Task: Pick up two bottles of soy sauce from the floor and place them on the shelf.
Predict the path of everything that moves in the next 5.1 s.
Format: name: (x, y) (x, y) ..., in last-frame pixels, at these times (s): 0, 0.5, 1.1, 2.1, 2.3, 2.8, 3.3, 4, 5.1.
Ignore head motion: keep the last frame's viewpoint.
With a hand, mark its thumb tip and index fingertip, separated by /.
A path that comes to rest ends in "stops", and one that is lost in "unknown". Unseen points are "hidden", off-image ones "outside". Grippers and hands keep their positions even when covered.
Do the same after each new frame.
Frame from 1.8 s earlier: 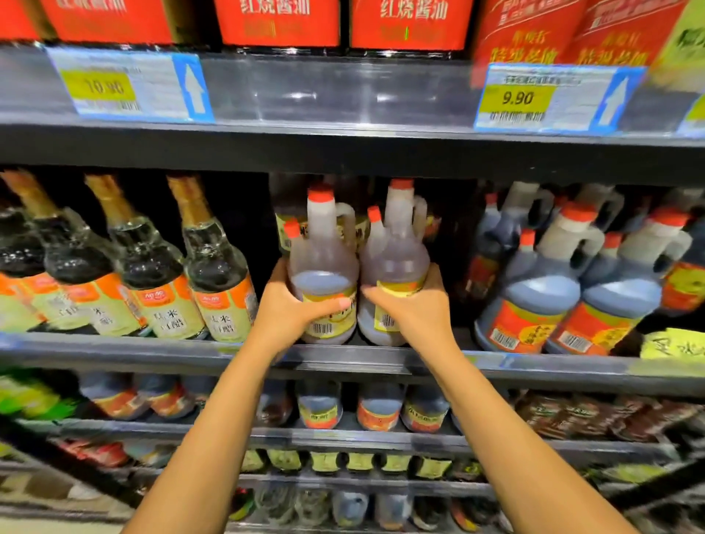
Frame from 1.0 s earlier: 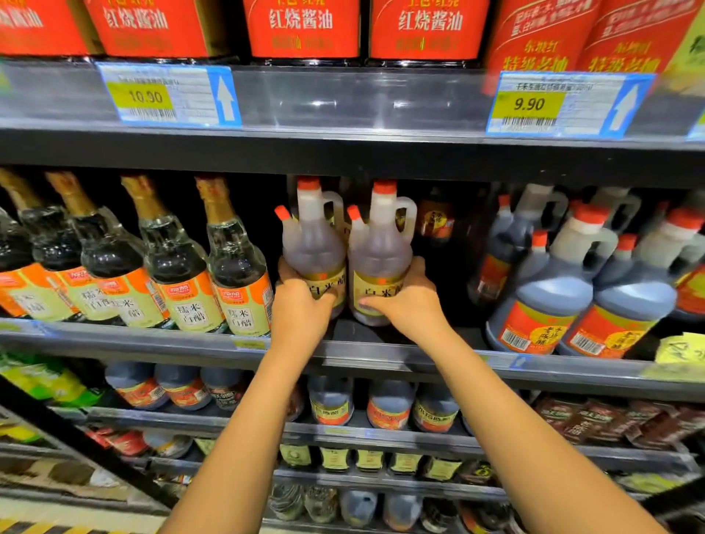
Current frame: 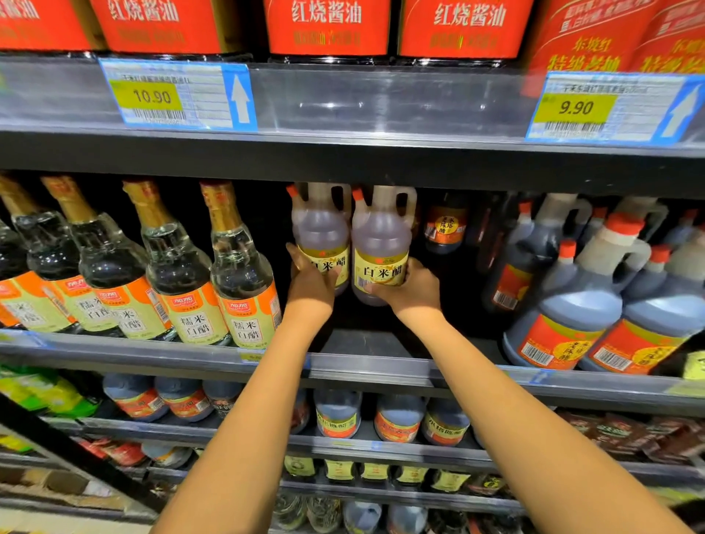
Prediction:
left hand: (331, 267)/(285, 242) (333, 265)/(285, 239) (342, 346)/(312, 306) outside outside outside outside outside outside
right hand: (362, 283)/(392, 268) (362, 277)/(399, 267) (346, 342)/(380, 303) outside outside outside outside outside outside

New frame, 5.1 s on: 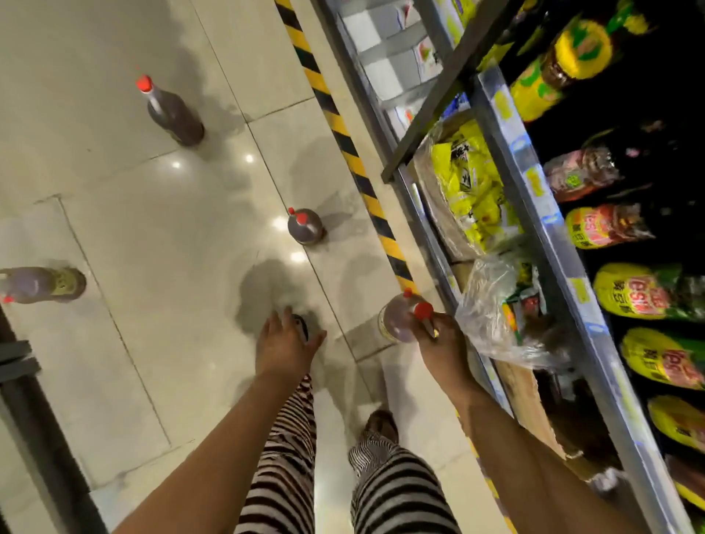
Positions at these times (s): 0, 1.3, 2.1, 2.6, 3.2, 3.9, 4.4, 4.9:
red-capped jug with yellow label: (403, 317) (398, 225) hidden hidden hidden hidden hidden hidden
red-capped jug with yellow label: (305, 226) (265, 187) hidden hidden hidden hidden hidden hidden
left hand: (322, 328)/(286, 305) (290, 200)/(260, 168) unknown
right hand: (408, 320)/(420, 337) (405, 196)/(425, 228) unknown

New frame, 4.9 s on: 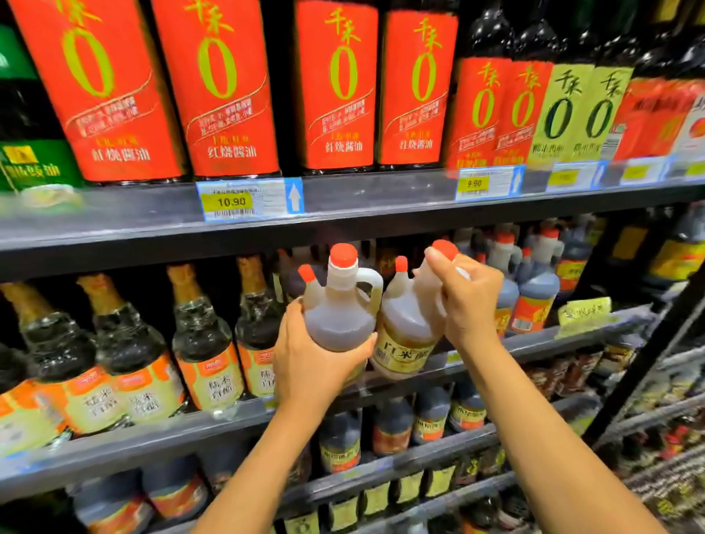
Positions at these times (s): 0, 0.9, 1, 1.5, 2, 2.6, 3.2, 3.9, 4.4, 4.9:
red-capped jug with yellow label: (412, 319) (390, 308) (389, 309) (378, 301) (367, 292) (365, 289) (380, 293) hidden hidden hidden
red-capped jug with yellow label: (339, 317) (338, 314) (337, 314) (323, 306) (320, 300) (320, 295) (331, 302) hidden hidden hidden
left hand: (378, 337)/(313, 297) (360, 325)/(321, 333) (360, 334)/(323, 332) (338, 337)/(302, 338) (324, 336)/(305, 335) (332, 320)/(281, 307) (342, 419)/(289, 402) unknown
right hand: (426, 253)/(446, 294) (374, 265)/(393, 272) (373, 294)/(391, 282) (367, 332)/(383, 294) (359, 316)/(371, 285) (360, 324)/(372, 304) (348, 419)/(350, 364) unknown

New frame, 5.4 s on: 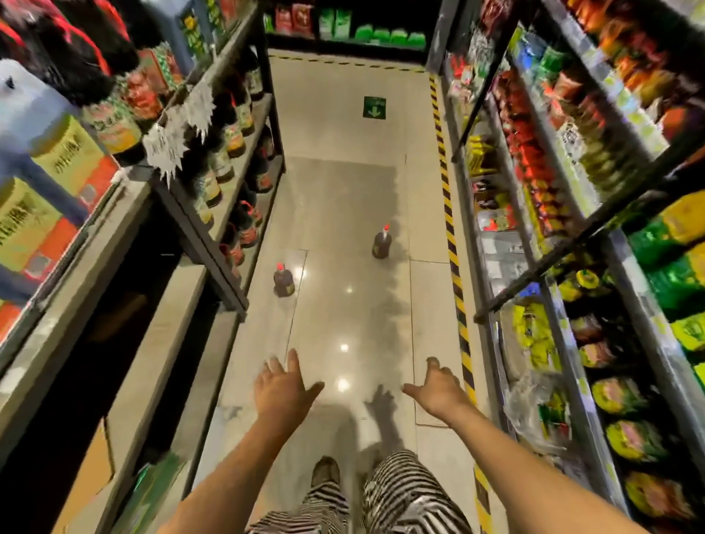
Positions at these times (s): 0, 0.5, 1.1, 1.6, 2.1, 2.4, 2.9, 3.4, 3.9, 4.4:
red-capped jug with yellow label: (381, 242) (381, 242) (381, 242) (381, 242) (381, 240) (375, 238) (321, 250) (319, 255) (314, 226) (311, 170)
red-capped jug with yellow label: (283, 281) (283, 281) (283, 281) (283, 281) (283, 281) (283, 281) (283, 281) (281, 281) (283, 262) (301, 221)
left hand: (322, 377)/(289, 344) (345, 236)/(314, 219) (350, 194)/(327, 186) (347, 240)/(327, 238) (351, 253)/(338, 249) (349, 255)/(335, 247) (306, 273)/(281, 278) (293, 272)/(275, 276) (294, 249)/(279, 254) (322, 187)/(292, 214)
right hand: (402, 383)/(431, 359) (408, 244)/(429, 237) (392, 192)/(409, 193) (380, 235)/(390, 233) (384, 236)/(386, 234) (380, 229)/(378, 233) (322, 234)/(325, 239) (314, 238)/(318, 244) (308, 208)/(315, 212) (302, 134)/(308, 148)

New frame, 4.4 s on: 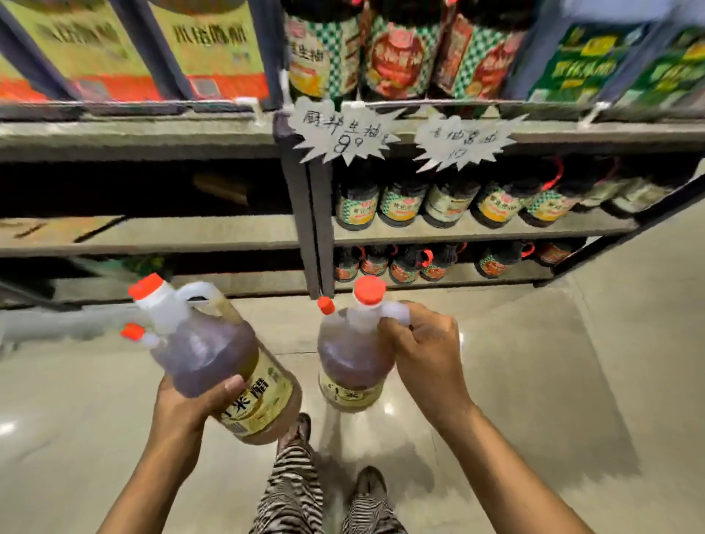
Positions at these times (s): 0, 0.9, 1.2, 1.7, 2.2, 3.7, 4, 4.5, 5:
red-capped jug with yellow label: (357, 350) outside outside outside hidden hidden hidden hidden hidden
red-capped jug with yellow label: (220, 363) outside outside hidden hidden hidden hidden hidden hidden
right hand: (387, 316)/(380, 335) outside outside unknown

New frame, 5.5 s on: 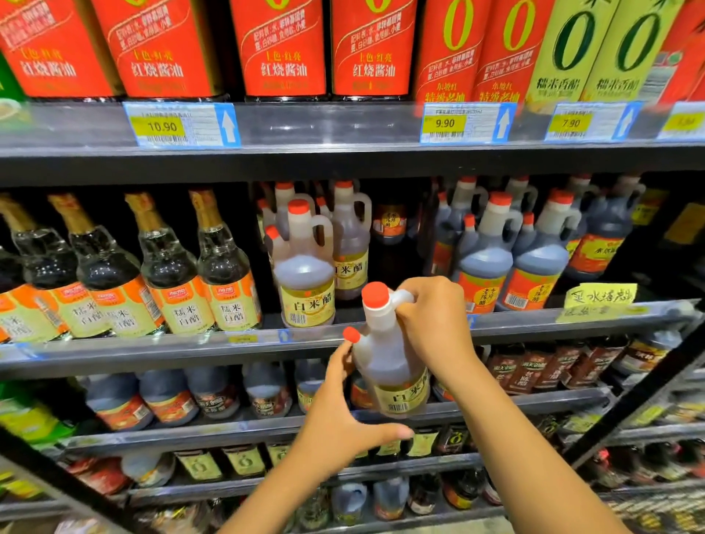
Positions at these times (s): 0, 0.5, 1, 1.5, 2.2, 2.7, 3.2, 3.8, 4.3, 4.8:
red-capped jug with yellow label: (391, 355) (365, 365) (348, 378) (353, 352) (383, 269) (367, 264) (364, 267) (353, 265) stops
red-capped jug with yellow label: (304, 270) (304, 270) (304, 270) (304, 270) (310, 262) (305, 265) (298, 262) (290, 259) (291, 265) (292, 269)
left hand: (418, 435)/(362, 332) (401, 398)/(362, 337) (380, 427)/(348, 366) (375, 399)/(348, 332) (335, 289)/(279, 251) (330, 279)/(279, 261) (325, 279)/(273, 265) (313, 283)/(280, 269) (313, 301)/(269, 269) (310, 305)/(279, 270)
right hand: (407, 306)/(401, 315) (361, 296)/(388, 329) (365, 331)/(360, 315) (341, 395)/(354, 311) (354, 287)/(393, 250) (343, 286)/(373, 258) (342, 294)/(358, 275) (328, 291)/(366, 271) (337, 309)/(365, 277) (340, 311)/(361, 277)

